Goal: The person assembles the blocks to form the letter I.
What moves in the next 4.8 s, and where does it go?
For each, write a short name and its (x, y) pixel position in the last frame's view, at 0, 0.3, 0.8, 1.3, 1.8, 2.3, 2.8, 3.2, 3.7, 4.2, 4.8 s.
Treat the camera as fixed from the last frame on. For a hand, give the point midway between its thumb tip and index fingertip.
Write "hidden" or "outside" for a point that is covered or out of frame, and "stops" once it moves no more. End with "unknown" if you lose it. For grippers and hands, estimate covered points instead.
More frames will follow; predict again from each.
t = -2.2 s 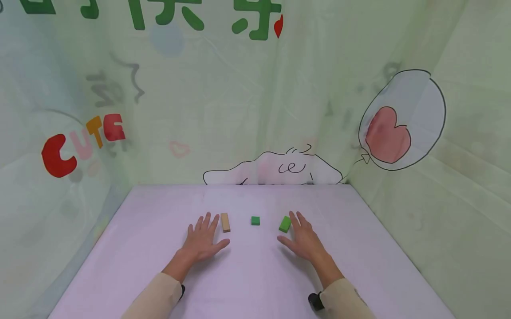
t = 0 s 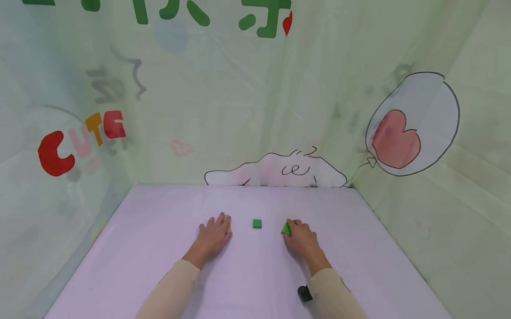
light green rectangular block: (286, 229) (286, 229) (285, 229) (284, 230) (282, 231) (276, 234) (270, 241) (265, 248) (261, 258) (259, 266) (259, 270)
right hand: (299, 228) (299, 227) (299, 227) (297, 228) (294, 230) (287, 232) (282, 240) (276, 247) (271, 257) (270, 265) (269, 269)

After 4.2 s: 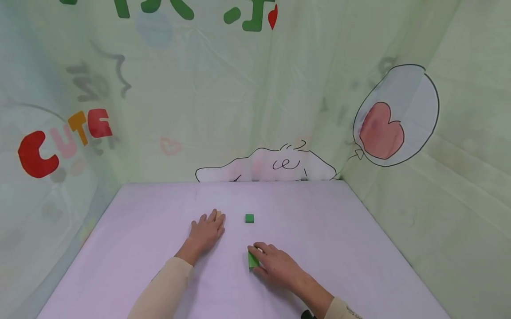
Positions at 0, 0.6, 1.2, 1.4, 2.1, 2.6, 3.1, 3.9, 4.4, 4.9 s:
natural wood rectangular block: (219, 216) (219, 216) (220, 215) (219, 215) (220, 217) (227, 219) (235, 222) (245, 229) (250, 235) (252, 238)
left hand: (235, 221) (236, 220) (236, 221) (236, 221) (237, 222) (244, 224) (251, 227) (262, 232) (268, 236) (269, 240)
right hand: (263, 258) (261, 263) (263, 266) (263, 267) (262, 274) stops

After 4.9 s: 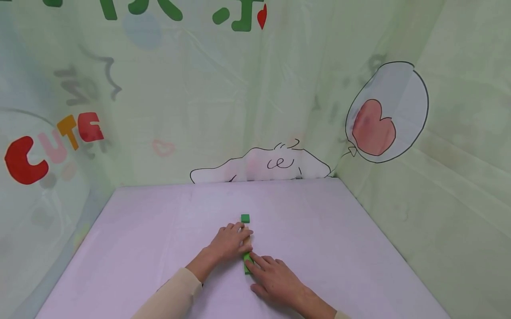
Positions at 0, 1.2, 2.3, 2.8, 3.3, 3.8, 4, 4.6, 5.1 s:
left hand: (264, 239) (263, 241) (263, 241) (262, 238) (259, 244) (260, 246) (261, 247) stops

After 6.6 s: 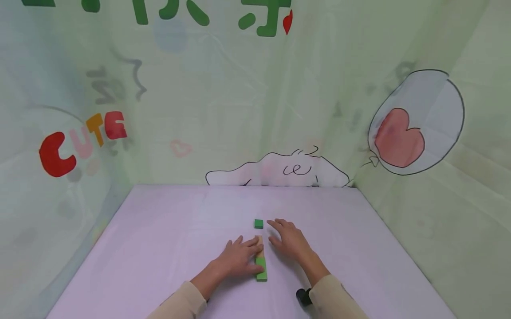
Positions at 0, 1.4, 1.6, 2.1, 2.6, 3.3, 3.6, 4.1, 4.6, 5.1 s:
right hand: (280, 229) (271, 223) (271, 223) (270, 224) (270, 225) (270, 227) (271, 226) (277, 228) (291, 242) (290, 246)

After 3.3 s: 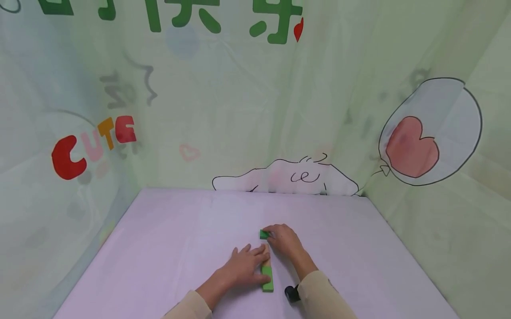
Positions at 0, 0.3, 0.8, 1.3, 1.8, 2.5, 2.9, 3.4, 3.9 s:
right hand: (277, 235) (278, 234) (284, 236) (298, 250) (297, 255) stops

